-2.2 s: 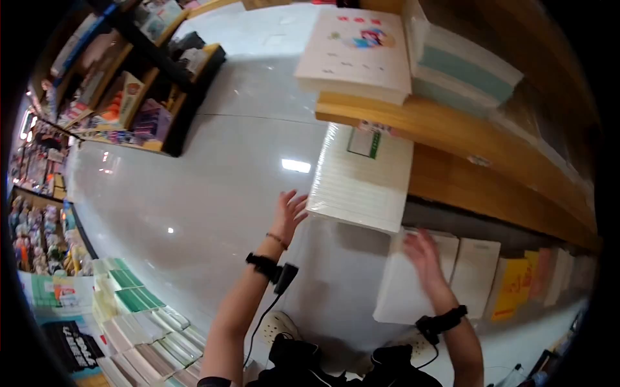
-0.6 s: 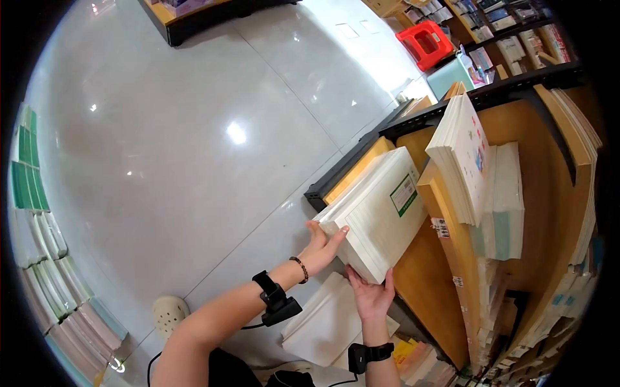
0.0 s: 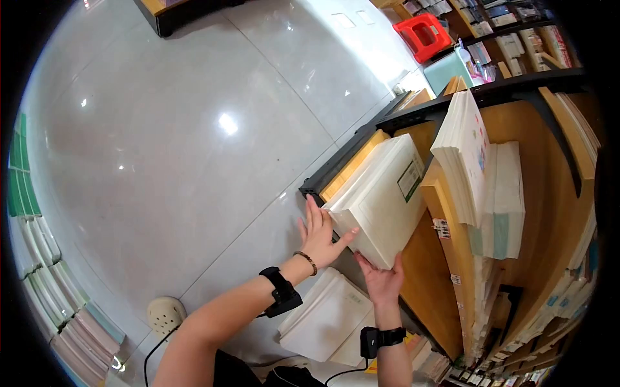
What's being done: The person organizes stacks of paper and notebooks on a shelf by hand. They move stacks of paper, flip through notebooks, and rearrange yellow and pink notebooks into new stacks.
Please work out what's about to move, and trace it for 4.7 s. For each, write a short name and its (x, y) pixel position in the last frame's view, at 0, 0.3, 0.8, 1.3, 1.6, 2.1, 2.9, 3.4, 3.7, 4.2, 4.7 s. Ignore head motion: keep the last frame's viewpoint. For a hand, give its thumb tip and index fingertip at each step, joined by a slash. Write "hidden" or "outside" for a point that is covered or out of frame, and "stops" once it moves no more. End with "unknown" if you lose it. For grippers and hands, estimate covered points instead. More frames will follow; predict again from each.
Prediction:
left hand: (354, 234)/(319, 205) (350, 248)/(323, 203) (351, 244)/(327, 203) (342, 234)/(329, 193) (328, 222)/(336, 190) (317, 244)/(330, 210) (308, 335)/(307, 312) (304, 333)/(306, 320) (303, 332)/(305, 319) (298, 330)/(303, 317) (302, 326)/(307, 302)
right hand: (401, 253)/(382, 242) (406, 246)/(385, 237) (409, 246)/(390, 235) (408, 241)/(387, 233) (407, 241)/(386, 241) (412, 255)/(390, 250) (353, 329)/(341, 327) (345, 334)/(341, 327) (345, 337)/(341, 328) (350, 335)/(344, 326) (341, 339)/(342, 328)

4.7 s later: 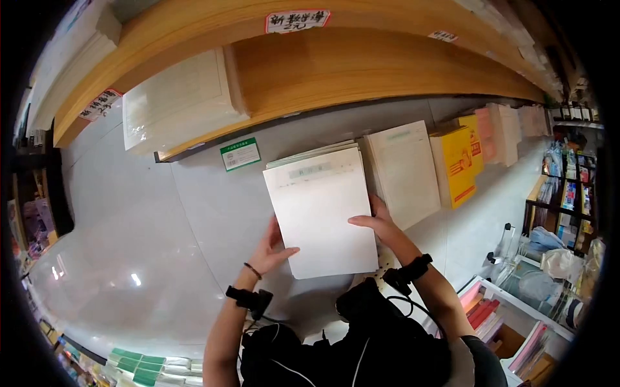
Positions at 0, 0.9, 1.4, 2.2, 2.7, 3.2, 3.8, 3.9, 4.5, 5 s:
stack of white paper pads: (322, 210) (297, 235) (267, 257) (280, 246) (276, 248) (277, 248) (277, 247) (276, 247) (267, 224) (272, 241)
left hand: (296, 246)/(282, 216) (277, 232)/(269, 171) (244, 279)/(212, 246) (243, 274)/(216, 243) (260, 284)/(207, 251) (261, 284)/(209, 252) (257, 287)/(229, 251) (254, 282)/(223, 251) (246, 270)/(227, 249) (252, 282)/(218, 246)
right hand: (352, 218)/(358, 196) (320, 259)/(335, 210) (293, 270)/(259, 237) (354, 187)/(322, 184) (344, 193)/(315, 189) (343, 188)/(314, 186) (345, 188)/(314, 190) (345, 188)/(316, 192) (332, 162)/(308, 168) (340, 178)/(311, 186)

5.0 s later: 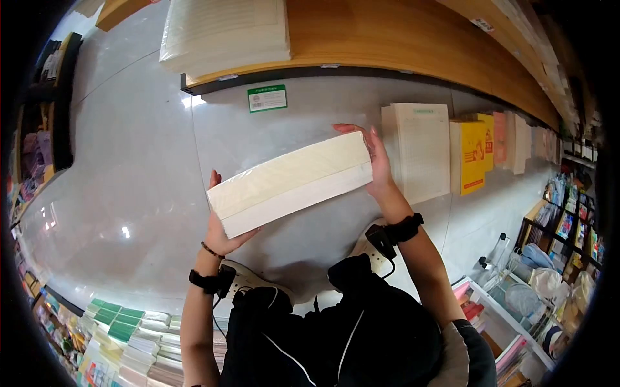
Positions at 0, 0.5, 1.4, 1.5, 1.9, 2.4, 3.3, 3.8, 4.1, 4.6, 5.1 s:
stack of white paper pads: (292, 182) (293, 183) (291, 184) (291, 186) (300, 193) (374, 151) (381, 92) (366, 65) (353, 44) (343, 37) (340, 34)
left hand: (260, 224)/(233, 177) (248, 214)/(234, 184) (244, 207)/(231, 181) (243, 204)/(237, 182) (251, 239)/(249, 203) (369, 134)/(347, 86) (348, 129)/(326, 102) (369, 114)/(331, 102) (314, 60)/(285, 73) (301, 75)/(285, 57) (284, 60)/(288, 54)
right hand: (373, 127)/(343, 130) (377, 142)/(365, 126) (346, 146)/(336, 129) (349, 126)/(333, 133) (356, 208)/(343, 177) (421, 201)/(413, 175) (428, 139)/(411, 134) (394, 104)/(369, 105) (359, 54)/(341, 66) (346, 35)/(330, 47) (343, 34)/(331, 37)

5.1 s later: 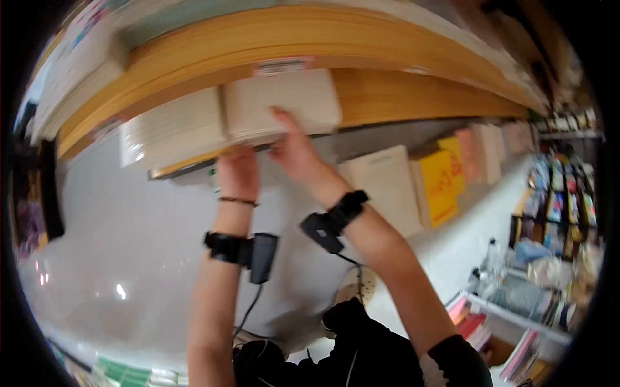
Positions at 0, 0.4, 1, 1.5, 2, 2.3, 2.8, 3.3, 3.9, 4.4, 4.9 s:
stack of cream grid paper pads: (386, 189) (386, 189) (386, 189) (391, 200) (389, 200) (389, 200) (385, 199) (384, 201) (387, 207) (415, 203) (397, 216)
left hand: (231, 146)/(234, 140) (275, 232)/(274, 222) (319, 227)/(325, 208) (382, 179)/(368, 148) (389, 167)/(374, 155) (390, 166)/(377, 158) (383, 173)/(369, 163) (375, 174)/(367, 163) (398, 158)/(378, 160) (393, 191)/(399, 151) (365, 200)/(387, 158)
right hand: (276, 116)/(268, 117) (360, 200)/(353, 214) (399, 229)/(383, 236) (405, 229)/(391, 225) (408, 222)/(395, 225) (422, 224)/(404, 230) (423, 219)/(403, 227) (418, 218)/(404, 222) (409, 235)/(411, 233) (425, 250)/(442, 235) (407, 248)/(426, 234)

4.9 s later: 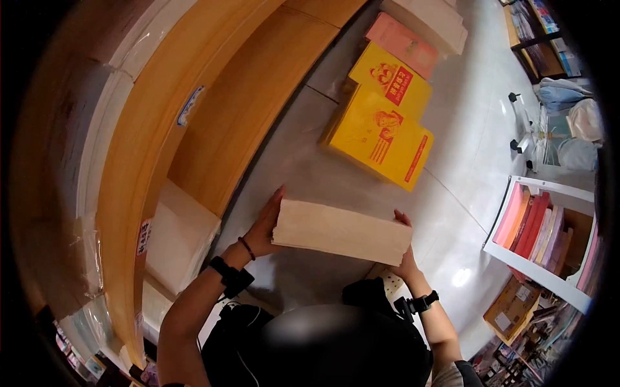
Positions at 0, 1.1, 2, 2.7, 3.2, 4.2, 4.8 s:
stack of cream grid paper pads: (341, 232) (343, 232) (340, 229) (345, 222) (302, 177) (249, 176) (226, 167)
left hand: (296, 246)/(284, 189) (301, 238)/(279, 199) (285, 252)/(279, 183) (295, 235)/(297, 199) (228, 154)/(220, 155) (248, 276)/(249, 267) (243, 249)/(243, 233)
right hand: (377, 252)/(394, 220) (376, 252)/(391, 218) (378, 243)/(384, 215) (377, 249)/(374, 230) (366, 224)/(352, 196) (265, 213)/(267, 198) (206, 184)/(210, 178)

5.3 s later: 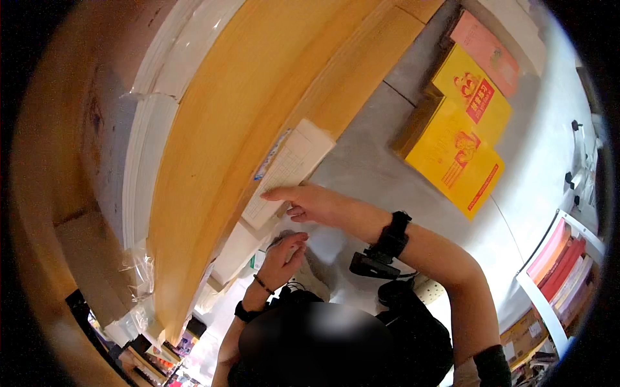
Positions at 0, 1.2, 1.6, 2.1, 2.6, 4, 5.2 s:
stack of cream grid paper pads: (290, 172) (286, 165) (285, 166) (288, 165) (287, 162) (306, 140) (306, 140)
left hand: (301, 250)/(305, 239) (242, 232)/(226, 206) (252, 249)/(254, 230) (298, 248)/(295, 226) (307, 245)/(308, 229) (424, 146)/(406, 127) (450, 131)/(429, 116)
right hand: (268, 205)/(268, 199) (312, 146)/(318, 128) (311, 148)/(320, 127) (338, 149)/(326, 125) (335, 142)/(324, 125) (480, 187)/(477, 173) (484, 182)/(482, 171)

